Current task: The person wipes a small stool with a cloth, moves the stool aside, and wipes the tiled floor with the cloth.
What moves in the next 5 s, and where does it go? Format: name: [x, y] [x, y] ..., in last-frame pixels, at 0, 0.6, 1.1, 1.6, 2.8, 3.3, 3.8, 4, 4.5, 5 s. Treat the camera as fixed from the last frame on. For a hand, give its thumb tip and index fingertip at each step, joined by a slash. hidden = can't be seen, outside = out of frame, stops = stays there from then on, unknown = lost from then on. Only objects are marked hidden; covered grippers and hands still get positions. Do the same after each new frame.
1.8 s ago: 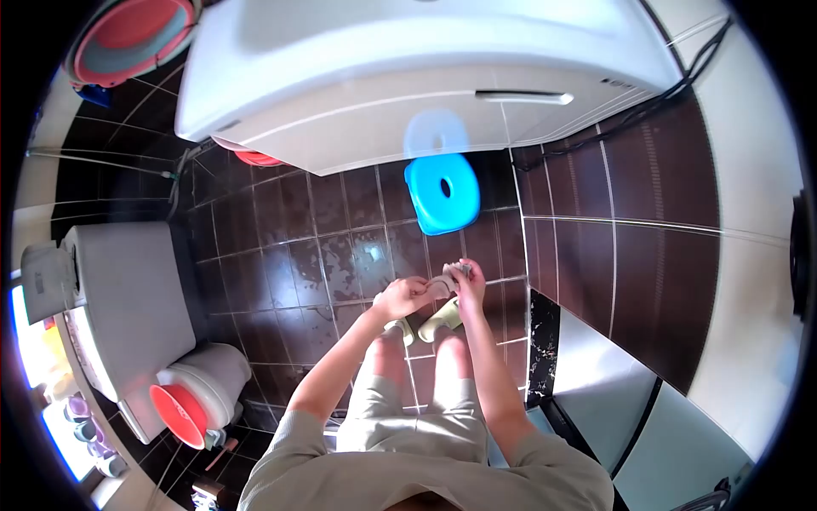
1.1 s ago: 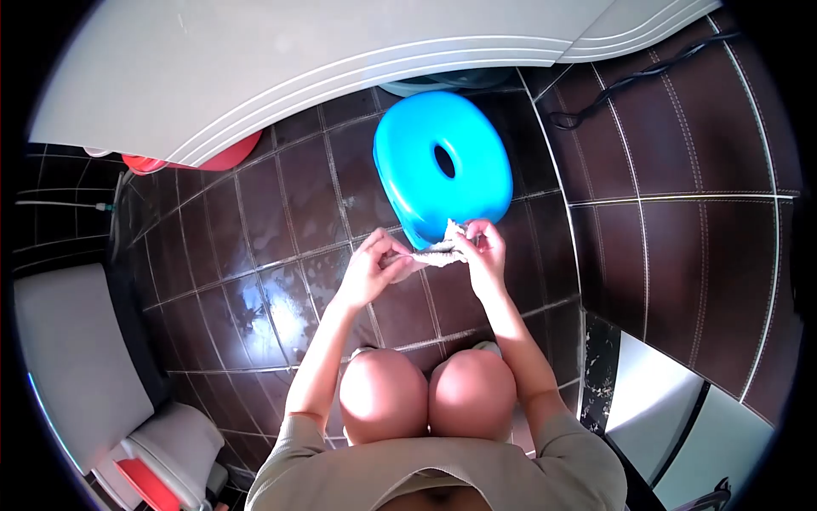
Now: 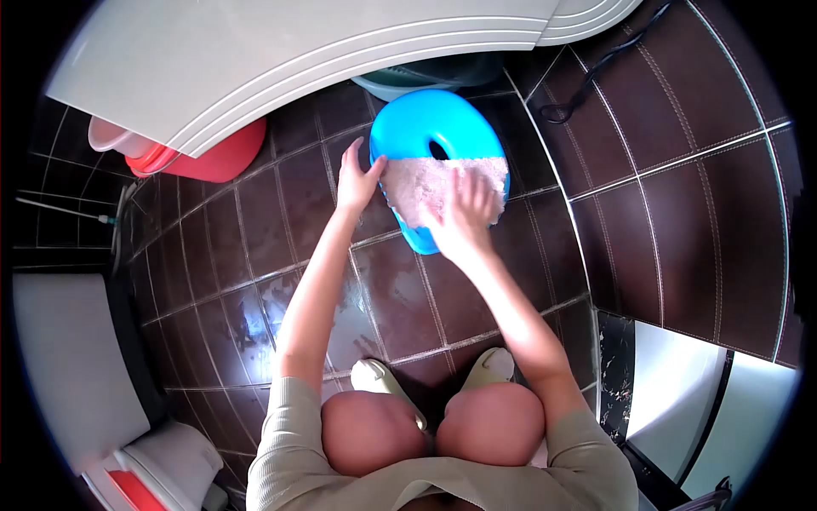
blue plastic stool: [438, 152] [442, 177] [435, 206] [432, 206] [433, 213] [431, 213] [437, 217] [436, 217] [445, 227] [444, 227]
pink cleaning cloth: [443, 189] [451, 217] [465, 250] [452, 198] [428, 259] [469, 234] [416, 180] [444, 176] [487, 270] [464, 254]
left hand: [380, 158]/[359, 140] [398, 189]/[368, 170] [393, 226]/[361, 203] [394, 229]/[360, 202] [369, 229]/[347, 222] [378, 231]/[383, 230] [377, 233]/[383, 231] [380, 233]/[384, 231] [387, 236]/[388, 234] [386, 236]/[376, 236]
right hand: [424, 206]/[457, 168] [422, 239]/[440, 199] [458, 232]/[503, 200] [444, 155]/[454, 136] [419, 297]/[406, 262] [447, 238]/[450, 197] [393, 146]/[397, 145] [441, 137]/[443, 143] [507, 248]/[519, 222] [440, 258]/[451, 220]

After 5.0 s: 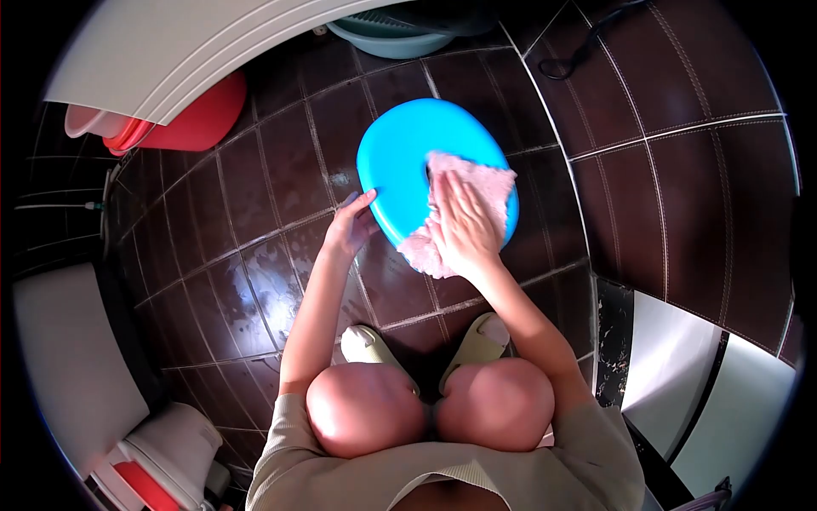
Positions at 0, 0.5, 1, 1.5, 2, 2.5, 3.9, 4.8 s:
blue plastic stool: [434, 181] [426, 165] [426, 168] [426, 168] [426, 159] [427, 156] [430, 160] [432, 163]
pink cleaning cloth: [457, 212] [446, 195] [455, 228] [365, 200] [336, 108] [378, 101] [427, 86] [468, 148]
left hand: [372, 193]/[363, 195] [360, 165]/[365, 164] [357, 179]/[309, 172] [392, 242]/[365, 196] [343, 132]/[345, 106] [372, 114]/[369, 90] [456, 82]/[447, 77] [376, 150]/[316, 143]
right hand: [430, 216]/[442, 175] [424, 188]/[430, 161] [443, 235]/[443, 222] [410, 208]/[393, 171] [408, 240]/[429, 172] [409, 235]/[427, 169] [401, 233]/[422, 176] [468, 153]/[478, 110]

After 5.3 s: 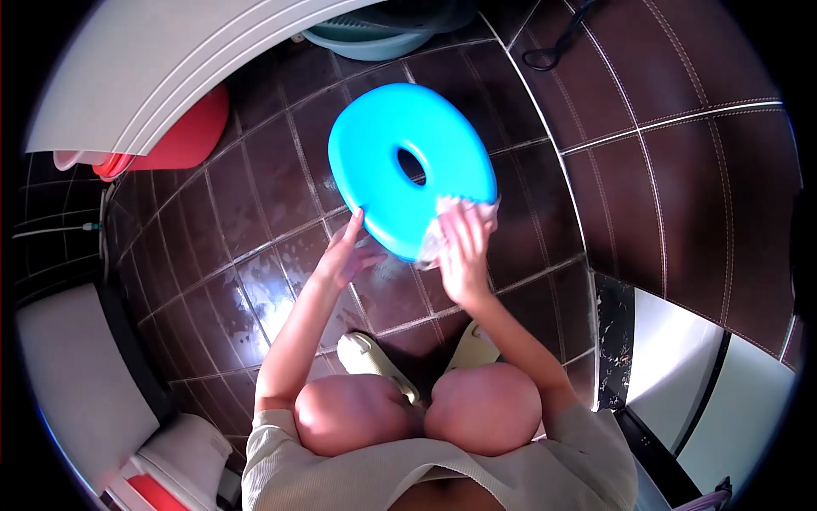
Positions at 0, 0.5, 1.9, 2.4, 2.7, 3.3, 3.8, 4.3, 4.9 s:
blue plastic stool: [411, 170] [412, 170] [206, 364] [233, 446] [242, 456] [250, 455] stops
pink cleaning cloth: [454, 227] [500, 179] [204, 349] [222, 429] [230, 442] [228, 439] [214, 400] [195, 371] [212, 334]
left hand: [360, 208]/[367, 214] [341, 204]/[363, 215] [216, 416]/[223, 404] [247, 482]/[248, 471] [256, 489]/[256, 478] [250, 488]/[249, 496] [213, 409]/[209, 404] [191, 386]/[191, 383] [216, 351]/[211, 340]
right hand: [437, 245]/[443, 214] [511, 143]/[498, 138] [177, 356]/[187, 337] [209, 444]/[211, 425] [218, 457]/[219, 438] [216, 446]/[214, 431] [205, 392]/[204, 392] [195, 366]/[192, 359] [216, 337]/[214, 325]

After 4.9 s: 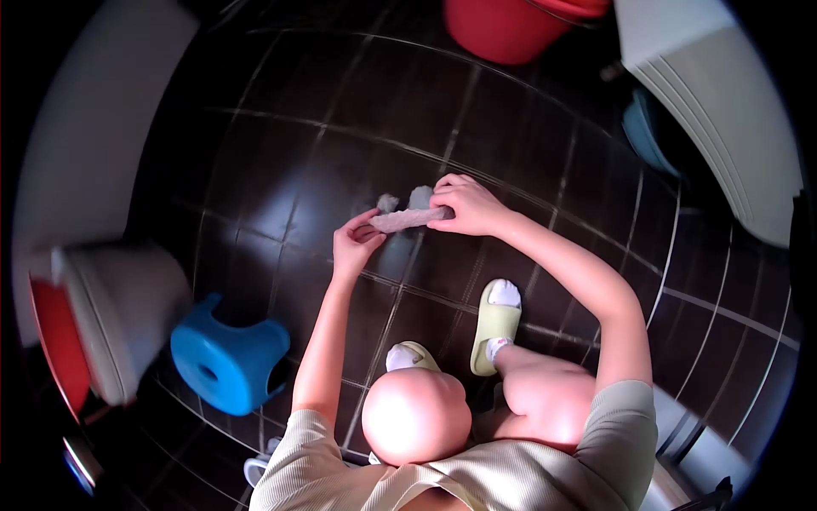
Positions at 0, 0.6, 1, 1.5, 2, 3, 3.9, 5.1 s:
pink cleaning cloth: [410, 213] [484, 274] [413, 308] [338, 254] [336, 236] [370, 236] [250, 204] [188, 213]
left hand: [382, 232]/[379, 214] [464, 268]/[459, 263] [387, 319]/[391, 316] [302, 279]/[294, 272] [341, 251]/[320, 233] [371, 269]/[359, 234] [251, 210]/[236, 197] [189, 215]/[177, 211]
right hand: [433, 224]/[437, 210] [516, 281]/[510, 269] [443, 297]/[434, 288] [360, 224]/[345, 202] [349, 247]/[331, 225] [377, 251]/[363, 222] [254, 210]/[244, 189] [192, 218]/[179, 208]

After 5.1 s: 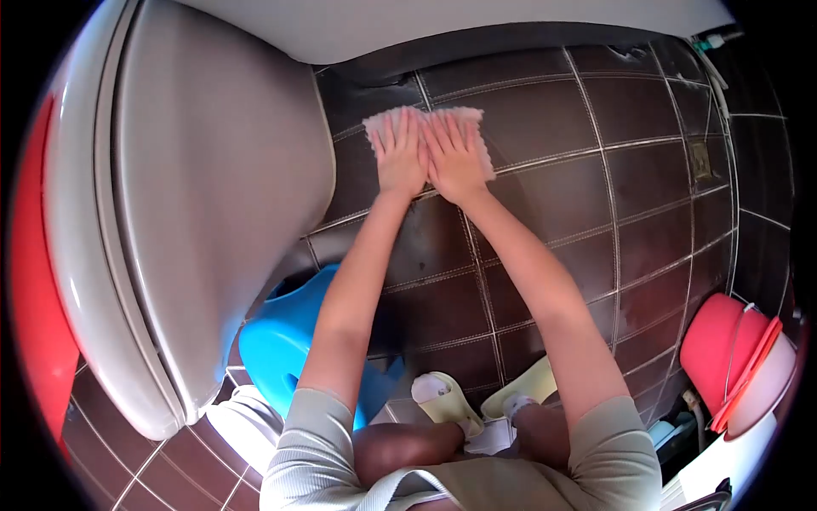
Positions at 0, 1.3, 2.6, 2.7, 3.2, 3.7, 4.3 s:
pink cleaning cloth: [428, 144] [507, 215] [546, 117] [562, 112] [574, 255] [486, 201] [431, 232]
left hand: [423, 144]/[412, 112] [508, 229]/[491, 197] [535, 119]/[527, 86] [554, 110]/[544, 81] [578, 271]/[583, 237] [481, 215]/[467, 184] [425, 243]/[401, 218]
right hand: [427, 156]/[425, 121] [511, 236]/[505, 203] [544, 126]/[545, 96] [559, 122]/[565, 92] [574, 270]/[588, 240] [487, 215]/[486, 182] [430, 245]/[424, 215]

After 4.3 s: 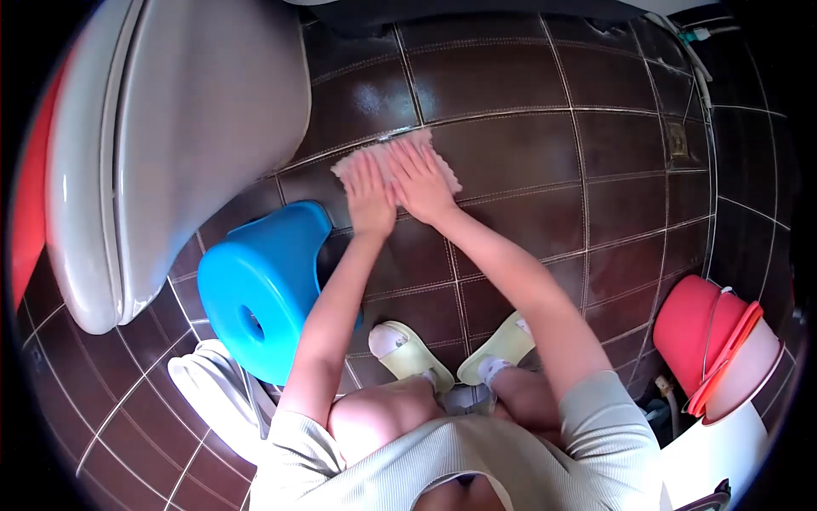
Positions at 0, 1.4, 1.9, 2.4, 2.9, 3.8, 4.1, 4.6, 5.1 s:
blue plastic stool: [264, 294] [264, 294] [272, 309] [277, 299] [379, 166] [382, 120] stops
pink cleaning cloth: [396, 170] [414, 271] [414, 271] [414, 271] [414, 271] [414, 271] [417, 268] [405, 259] [403, 284]
left hand: [389, 183]/[368, 156] [213, 346]/[195, 331] [206, 340]/[238, 324] [207, 332]/[232, 314] [272, 208]/[298, 186] [278, 169]/[296, 155] [424, 294]/[407, 261] [399, 276]/[384, 243] [409, 299]/[389, 271]
right hand: [394, 182]/[389, 152] [295, 298]/[317, 267] [289, 319]/[309, 277] [308, 330]/[325, 276] [476, 126]/[451, 121] [469, 75]/[469, 67] [454, 257]/[447, 251] [411, 269]/[384, 245] [423, 309]/[399, 279]

